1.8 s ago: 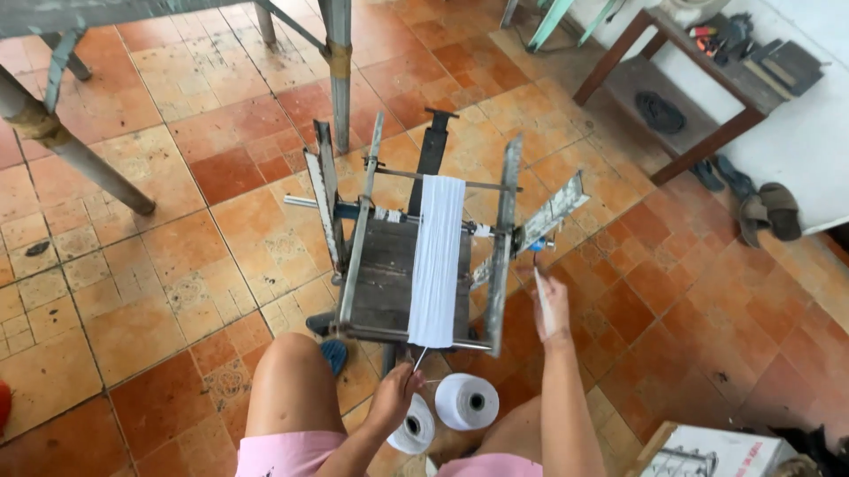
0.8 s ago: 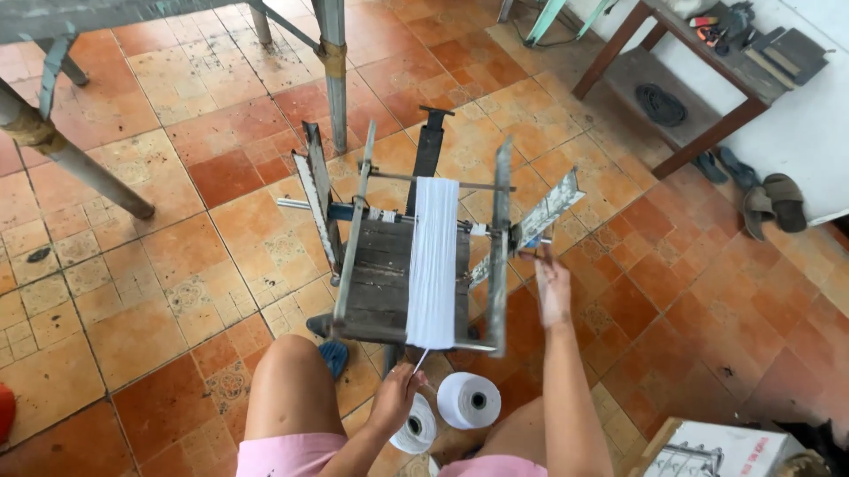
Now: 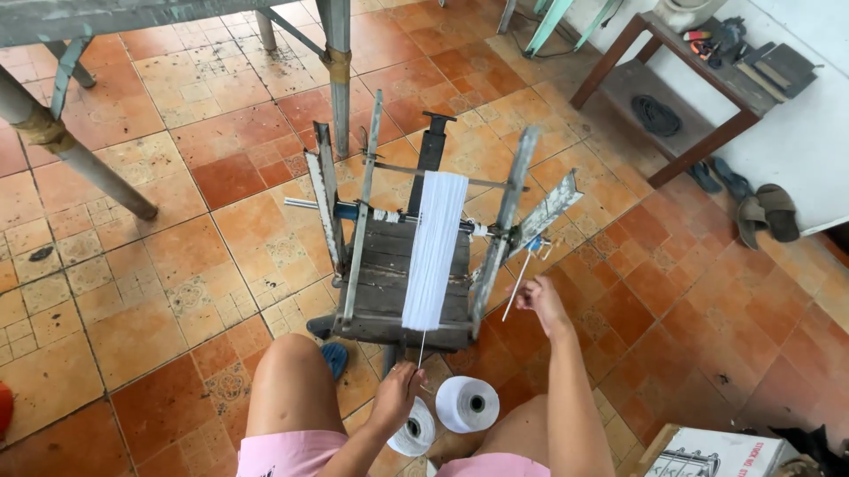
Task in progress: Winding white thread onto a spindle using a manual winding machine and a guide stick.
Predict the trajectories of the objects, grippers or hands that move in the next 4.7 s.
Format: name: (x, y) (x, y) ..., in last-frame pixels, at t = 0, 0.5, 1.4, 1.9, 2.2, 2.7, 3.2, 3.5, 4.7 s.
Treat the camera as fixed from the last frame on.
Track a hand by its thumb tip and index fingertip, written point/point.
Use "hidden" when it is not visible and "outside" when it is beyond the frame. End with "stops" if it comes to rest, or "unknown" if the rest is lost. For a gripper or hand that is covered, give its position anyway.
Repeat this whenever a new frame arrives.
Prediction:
metal winding reel with white thread skein: (435, 248) (436, 260) (434, 248) (454, 214) (450, 240) (442, 250) (454, 230) (452, 199) (431, 244)
thin white guide stick: (516, 288) (556, 264) (508, 290) (493, 275) (495, 293) (533, 270) (532, 286) (539, 285) (546, 300)
white thread strand: (422, 350) (427, 360) (427, 348) (452, 299) (444, 316) (438, 344) (438, 320) (437, 311) (421, 343)
left hand: (421, 373)/(422, 387) (425, 378)/(424, 389) (428, 370)/(424, 382) (442, 363)/(438, 377) (438, 367)/(430, 376) (424, 397)/(418, 405) (414, 390)/(408, 406) (418, 391)/(413, 406) (418, 379)/(413, 396)
right hand: (541, 276)/(510, 288) (570, 254)/(541, 255) (525, 270)/(507, 268) (567, 244)/(554, 237) (513, 270)/(517, 274) (525, 281)/(517, 285) (526, 285)/(511, 290) (534, 308)/(540, 300) (553, 312)/(554, 307)

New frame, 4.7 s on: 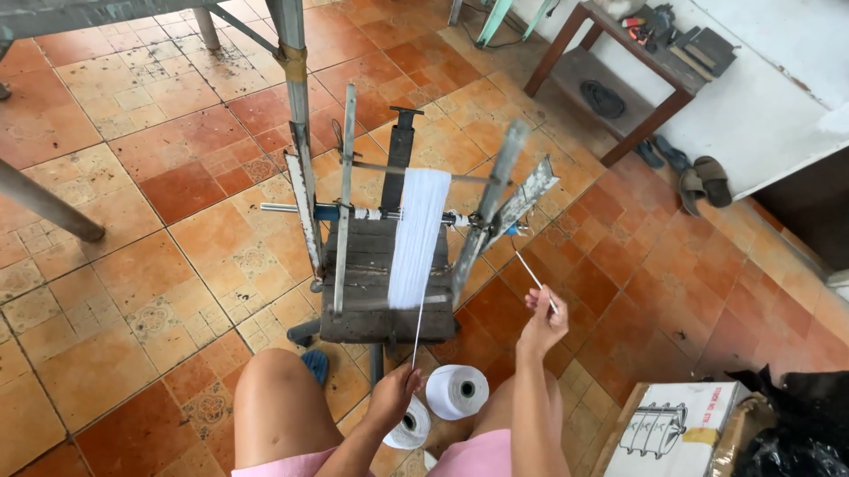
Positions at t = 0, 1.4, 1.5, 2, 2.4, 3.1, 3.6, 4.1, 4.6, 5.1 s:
metal winding reel with white thread skein: (418, 236) (419, 212) (418, 229) (443, 228) (419, 248) (419, 206) (418, 238) (421, 233) (438, 233) (420, 194)
thin white guide stick: (535, 280) (522, 250) (489, 263) (555, 238) (564, 225) (577, 207) (494, 275) (509, 280) (550, 165) (557, 189)
white thread strand: (418, 334) (418, 304) (417, 319) (430, 308) (402, 349) (409, 310) (413, 345) (401, 342) (432, 316) (419, 318)
right hand: (542, 290)/(543, 285) (520, 237)/(509, 239) (503, 256)/(497, 254) (566, 206)/(553, 200) (518, 247)/(498, 240) (512, 243)/(512, 223) (504, 256)/(506, 232) (523, 280)/(520, 273) (566, 202)/(560, 197) (543, 213)/(538, 211)

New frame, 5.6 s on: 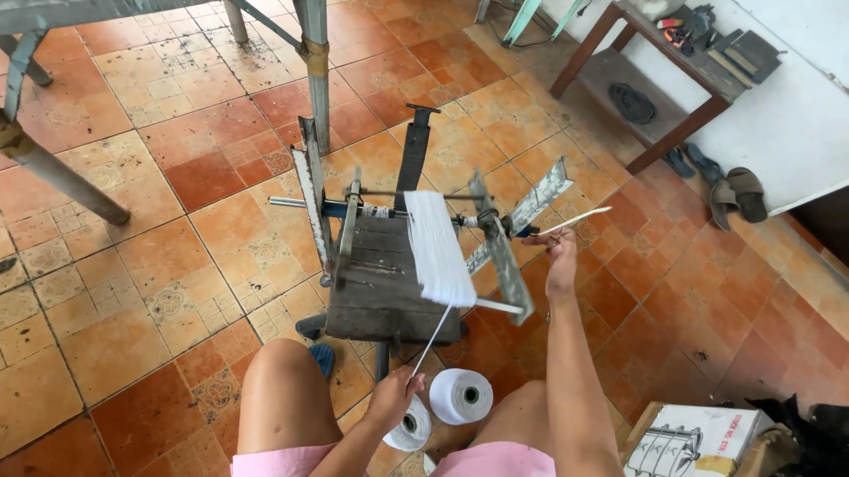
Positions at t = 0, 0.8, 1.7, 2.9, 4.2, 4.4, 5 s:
metal winding reel with white thread skein: (436, 246) (424, 231) (424, 241) (444, 228) (426, 233) (425, 236) (429, 257)
thin white guide stick: (576, 220) (498, 266) (507, 276) (528, 203) (476, 268) (483, 275) (552, 239)
white thread strand: (430, 343) (421, 321) (416, 346) (437, 309) (409, 332) (409, 336) (418, 353)
right hand: (564, 235)/(547, 236) (537, 247)/(531, 242) (542, 246)/(534, 245) (573, 225)/(564, 225) (476, 268)/(480, 262) (477, 279)/(476, 277) (561, 225)/(558, 225)

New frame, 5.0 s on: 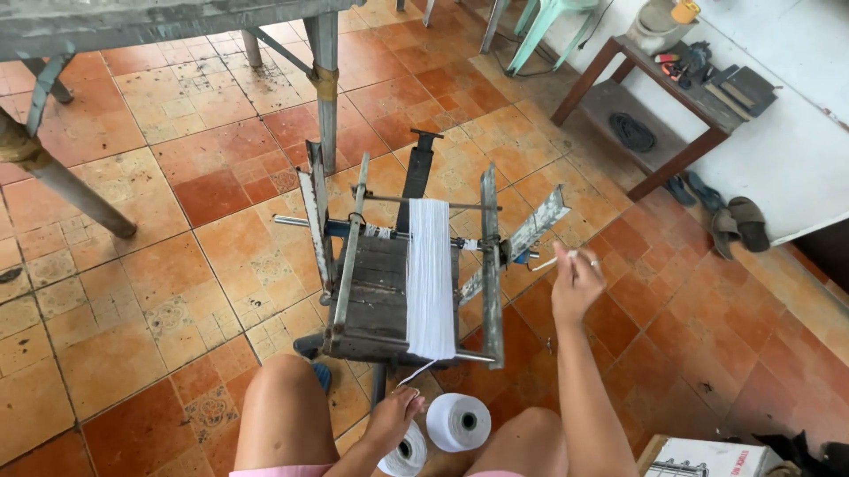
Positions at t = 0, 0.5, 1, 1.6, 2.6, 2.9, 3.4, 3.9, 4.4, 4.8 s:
metal winding reel with white thread skein: (430, 276) (444, 250) (445, 221) (428, 246) (429, 227) (432, 272) (429, 215) (449, 225) (426, 258) (451, 237)
thin white guide stick: (552, 261) (592, 242) (562, 183) (496, 288) (542, 286) (559, 285) (563, 250) (568, 211) (516, 294) (565, 209)
white thread strand: (417, 372) (435, 333) (432, 321) (430, 329) (429, 337) (433, 370) (426, 344) (440, 322) (420, 356) (442, 323)
right hand: (560, 248)/(557, 247) (562, 234)/(599, 234) (542, 199)/(568, 180) (536, 259)/(522, 252) (557, 237)/(547, 228) (560, 259)/(556, 242) (551, 235)/(542, 227) (569, 249)/(567, 224) (540, 266)/(533, 253) (577, 240)/(565, 215)

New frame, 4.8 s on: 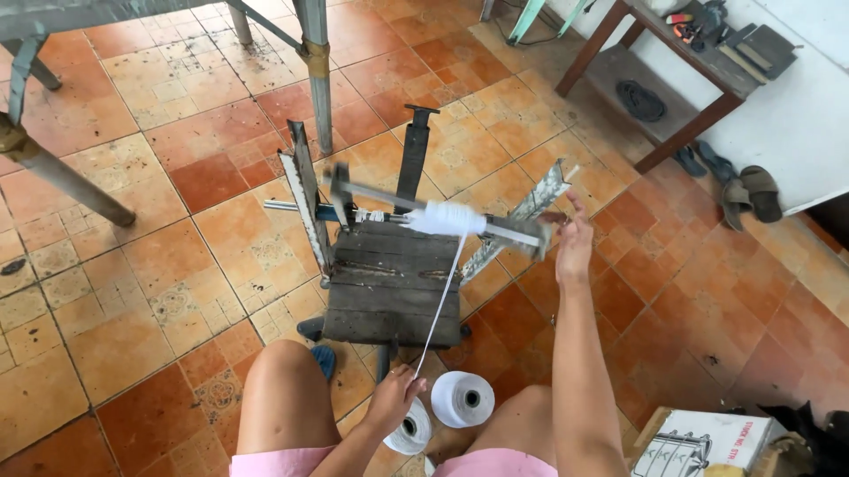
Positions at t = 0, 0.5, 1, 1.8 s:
metal winding reel with white thread skein: (444, 220) (417, 237) (430, 182) (433, 182)
thin white guide stick: (562, 187) (490, 271) (554, 173) (545, 166)
white thread strand: (440, 307) (416, 335) (423, 318) (426, 318)
right hand: (575, 220)/(563, 194) (534, 252)/(539, 234) (566, 207)/(554, 192) (567, 212)/(555, 196)

